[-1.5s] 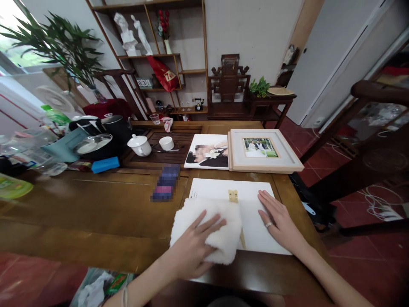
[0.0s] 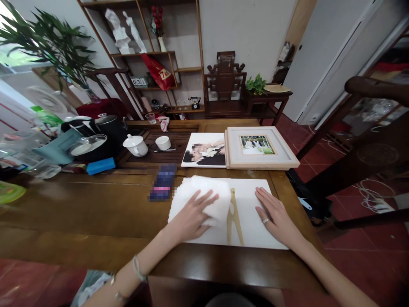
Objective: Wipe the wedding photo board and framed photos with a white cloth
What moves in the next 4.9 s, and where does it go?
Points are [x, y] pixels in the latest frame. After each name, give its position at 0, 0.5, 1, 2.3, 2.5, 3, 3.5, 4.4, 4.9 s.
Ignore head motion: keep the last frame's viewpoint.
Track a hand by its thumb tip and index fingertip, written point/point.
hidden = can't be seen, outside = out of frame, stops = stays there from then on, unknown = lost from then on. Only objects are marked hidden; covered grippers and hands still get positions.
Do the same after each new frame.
white folded cloth: [201, 205] [200, 197] [201, 209] [206, 195] [218, 186] [236, 232] [231, 200] [242, 183] [227, 188]
left hand: [210, 225]/[210, 224] [208, 216]/[211, 214] [209, 230]/[209, 229] [218, 213]/[220, 210] [236, 198]/[235, 195] [256, 255]/[250, 246] [248, 216]/[247, 209] [254, 186]/[258, 190] [236, 201]/[241, 199]
right hand: [258, 209]/[253, 191] [258, 209]/[253, 191] [258, 209]/[253, 191] [258, 209]/[254, 192] [258, 209]/[253, 192] [263, 209]/[254, 191] [266, 211]/[257, 190] [262, 206]/[254, 192] [262, 207]/[253, 193]

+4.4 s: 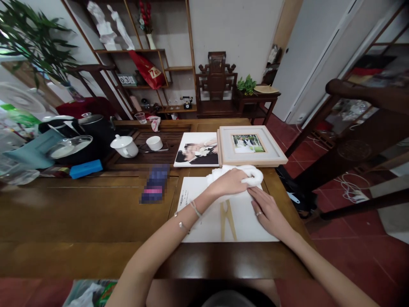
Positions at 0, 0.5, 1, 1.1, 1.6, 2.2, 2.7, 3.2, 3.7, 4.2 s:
white folded cloth: [235, 181] [221, 186] [193, 223] [191, 231] [192, 191] [194, 199] [193, 228] [196, 189] [202, 229] [211, 190]
left hand: [246, 183]/[250, 186] [229, 199]/[235, 196] [197, 243]/[202, 243] [197, 253]/[203, 249] [201, 208]/[206, 206] [206, 217]/[205, 213] [207, 251]/[204, 251] [210, 204]/[210, 200] [217, 253]/[219, 244] [228, 206]/[228, 200]

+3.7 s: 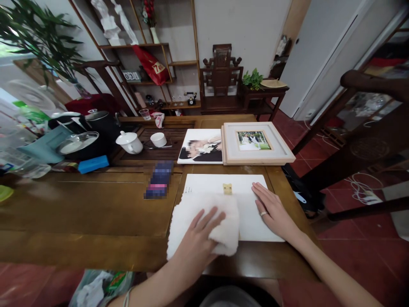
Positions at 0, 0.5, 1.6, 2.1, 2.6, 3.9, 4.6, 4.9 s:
white folded cloth: [204, 226] [214, 188] [226, 189] [233, 211] [240, 248] [205, 178] [197, 223] [196, 180]
left hand: [220, 250]/[221, 242] [232, 204]/[232, 198] [243, 203]/[238, 198] [251, 225]/[248, 218] [268, 266]/[261, 253] [205, 188]/[213, 191] [206, 248]/[210, 242] [206, 194]/[209, 191]
right hand: [257, 202]/[250, 187] [258, 202]/[250, 186] [259, 203]/[251, 187] [264, 207]/[253, 186] [261, 203]/[251, 187] [258, 202]/[250, 187] stops

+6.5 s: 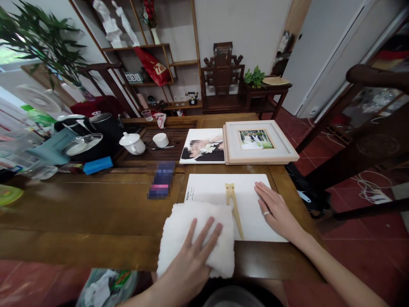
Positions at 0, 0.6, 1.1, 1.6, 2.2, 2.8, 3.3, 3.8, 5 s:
white folded cloth: [197, 240] [196, 202] [197, 208] [213, 214] [217, 188] [219, 206] [229, 200] [232, 196] hidden
left hand: [209, 269]/[210, 264] [207, 222]/[206, 220] [210, 229]/[208, 227] [226, 235]/[226, 232] [234, 205]/[231, 202] [237, 223]/[235, 218] [247, 222]/[244, 215] [249, 212]/[246, 205] unknown

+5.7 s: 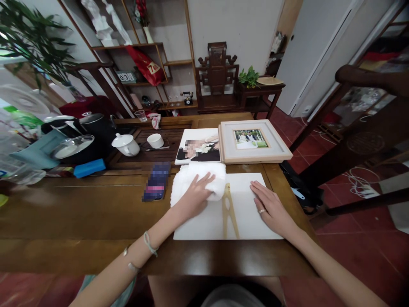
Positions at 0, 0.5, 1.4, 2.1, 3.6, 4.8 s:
white folded cloth: [199, 184] [195, 200] [196, 215] [194, 232] [214, 185] [235, 242]
left hand: [201, 202]/[213, 201] [207, 222]/[209, 218] [211, 240]/[205, 237] [212, 266]/[205, 260] [238, 199]/[233, 195] [258, 263]/[253, 258]

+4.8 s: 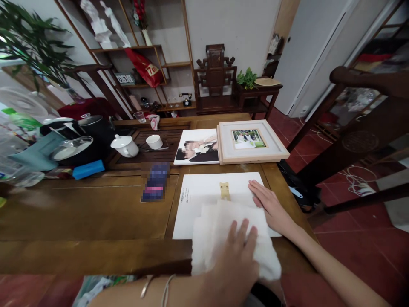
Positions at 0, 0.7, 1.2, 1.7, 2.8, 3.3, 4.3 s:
white folded cloth: [234, 240] [242, 177] [200, 178] [192, 211] [195, 194] [196, 217] [208, 219]
left hand: [257, 260]/[252, 255] [248, 188]/[255, 189] [200, 190]/[211, 188] [204, 232]/[210, 229] [212, 209]/[208, 210] [217, 235]/[214, 229] [222, 242]/[220, 236]

